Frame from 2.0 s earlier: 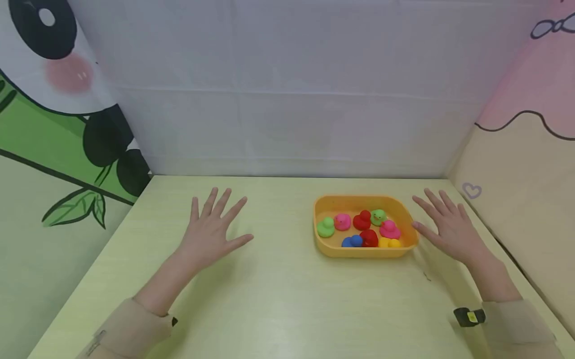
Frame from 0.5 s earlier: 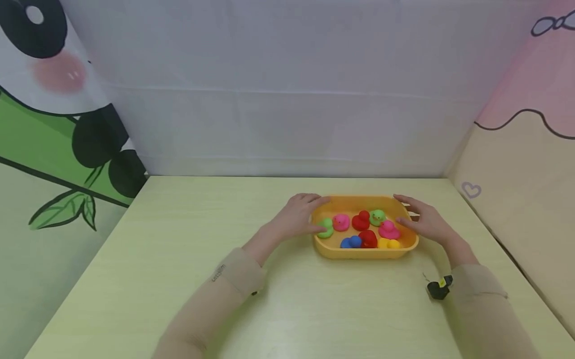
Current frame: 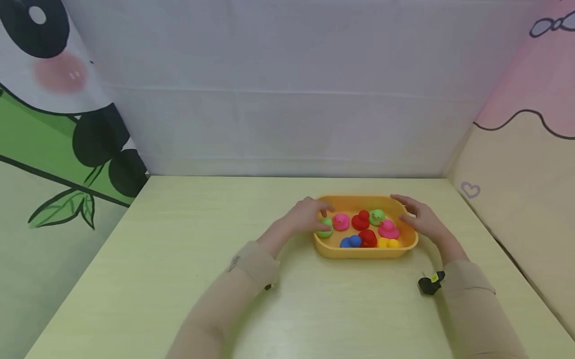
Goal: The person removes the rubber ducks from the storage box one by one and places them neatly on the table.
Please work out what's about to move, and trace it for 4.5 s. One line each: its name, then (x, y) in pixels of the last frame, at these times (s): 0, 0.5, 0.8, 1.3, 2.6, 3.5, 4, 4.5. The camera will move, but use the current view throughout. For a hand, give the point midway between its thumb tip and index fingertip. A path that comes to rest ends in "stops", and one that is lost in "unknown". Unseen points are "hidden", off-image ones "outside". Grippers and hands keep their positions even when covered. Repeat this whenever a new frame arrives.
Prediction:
green rubber duck: (325, 228) (326, 228) (325, 228) (325, 222) (302, 195) (288, 190) (285, 201) (287, 203)
left hand: (324, 221) (323, 225) (323, 223) (321, 217) (296, 193) (281, 190) (277, 197) (279, 198)

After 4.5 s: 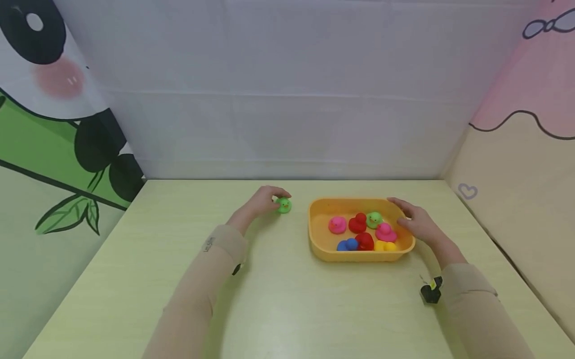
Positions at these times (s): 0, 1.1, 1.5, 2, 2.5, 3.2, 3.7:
left hand: (277, 200) (278, 200) (277, 199) (282, 198) (294, 201) (319, 211) (329, 217)

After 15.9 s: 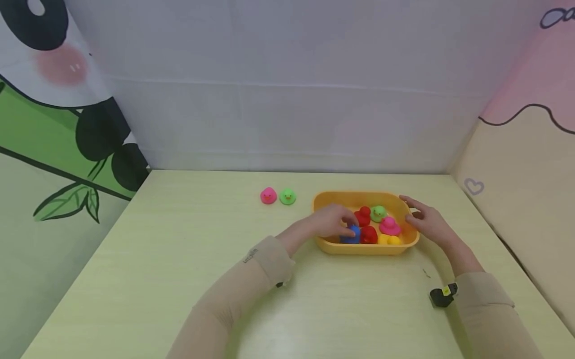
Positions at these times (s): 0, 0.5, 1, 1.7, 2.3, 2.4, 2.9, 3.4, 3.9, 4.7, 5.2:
blue rubber duck: (351, 235) (350, 228) (342, 222) (319, 208) (291, 189) (288, 187) (269, 185) (253, 186) (239, 192) (240, 202) (240, 202)
left hand: (349, 232) (348, 225) (338, 218) (313, 205) (284, 189) (280, 188) (260, 186) (244, 187) (233, 191) (234, 197) (236, 196)

